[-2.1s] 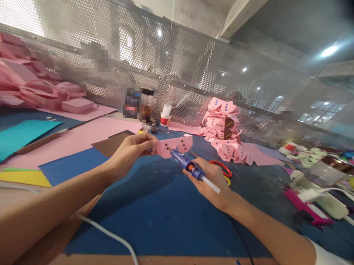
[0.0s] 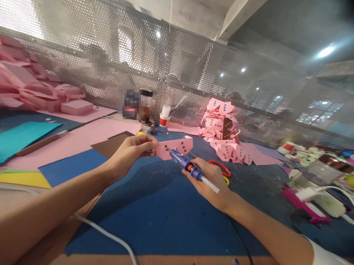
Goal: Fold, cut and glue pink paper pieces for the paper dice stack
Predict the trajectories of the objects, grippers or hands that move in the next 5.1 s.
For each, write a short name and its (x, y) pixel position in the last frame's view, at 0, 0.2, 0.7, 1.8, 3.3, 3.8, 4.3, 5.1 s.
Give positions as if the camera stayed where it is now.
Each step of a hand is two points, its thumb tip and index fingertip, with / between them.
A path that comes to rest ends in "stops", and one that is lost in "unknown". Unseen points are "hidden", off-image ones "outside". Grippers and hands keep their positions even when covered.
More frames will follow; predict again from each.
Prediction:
right hand: (188, 172)/(189, 169) (188, 172)/(189, 168) (187, 174)/(188, 169) (187, 174)/(189, 169) (187, 175)/(193, 174) (188, 174)/(194, 175) (188, 174)/(194, 174) (187, 172)/(192, 172)

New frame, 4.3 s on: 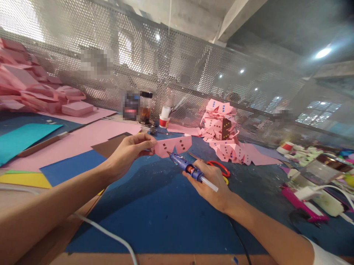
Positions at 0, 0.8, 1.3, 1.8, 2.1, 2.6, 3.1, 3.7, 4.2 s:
notched pink paper strip with dark dots: (173, 144) (173, 144) (171, 143) (168, 139) (159, 131) (150, 131) (150, 132) stops
blue hot glue gun: (187, 167) (190, 164) (192, 159) (194, 155) (198, 150) (190, 144) (187, 149) stops
left hand: (158, 143)/(156, 145) (157, 142)/(155, 145) (158, 142)/(155, 145) (154, 139)/(151, 141) (146, 133)/(142, 135) (138, 131)/(134, 133) unknown
right hand: (188, 174)/(193, 174) (187, 172)/(192, 172) (187, 167)/(190, 174) (188, 164)/(189, 171) (192, 157)/(193, 165) (186, 151)/(190, 158) (185, 155)/(187, 160) stops

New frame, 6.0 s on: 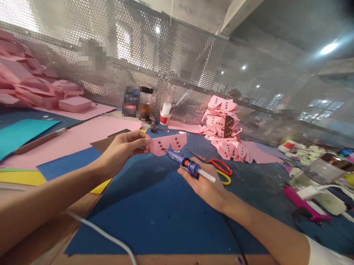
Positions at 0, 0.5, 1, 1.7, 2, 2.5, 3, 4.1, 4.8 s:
notched pink paper strip with dark dots: (169, 142) (168, 141) (169, 142) (169, 142) (169, 141) (172, 145) (187, 149) (192, 164) (201, 164)
blue hot glue gun: (184, 163) (184, 164) (185, 164) (187, 163) (211, 159) (240, 176) (244, 183) hidden hidden
left hand: (153, 141)/(151, 143) (153, 141)/(151, 143) (153, 141)/(151, 143) (153, 141)/(151, 143) (152, 139)/(149, 143) (157, 141)/(152, 144) (174, 144)/(169, 146) (177, 154)/(174, 157) (189, 160)/(185, 164)
right hand: (181, 170)/(185, 171) (180, 172)/(185, 172) (180, 171)/(185, 171) (182, 170)/(186, 169) (205, 165)/(206, 165) (243, 181)/(245, 176) (247, 190)/(248, 184) (211, 159)/(205, 158) (219, 155)/(216, 155)

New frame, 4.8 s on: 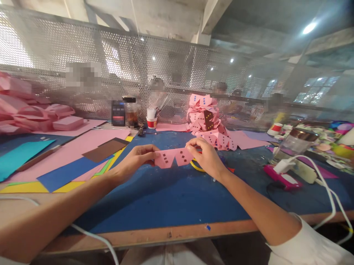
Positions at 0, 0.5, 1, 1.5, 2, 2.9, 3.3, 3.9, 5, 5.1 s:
notched pink paper strip with dark dots: (174, 155) (166, 147) (165, 148) (166, 148) (165, 148) (166, 149) stops
blue hot glue gun: hidden (222, 168) (224, 167) (221, 155) (187, 168) (181, 175) (181, 175) (181, 174) stops
left hand: (162, 153)/(160, 158) (153, 150)/(152, 154) (154, 150)/(153, 155) stops
right hand: (190, 145)/(188, 146) (226, 172)/(228, 167) (228, 172)/(229, 167) (214, 167)/(212, 161) (183, 176)/(186, 171) (182, 183)/(181, 176) (182, 183)/(181, 176) (182, 183)/(181, 176) (184, 182)/(183, 174) (184, 181)/(183, 174)

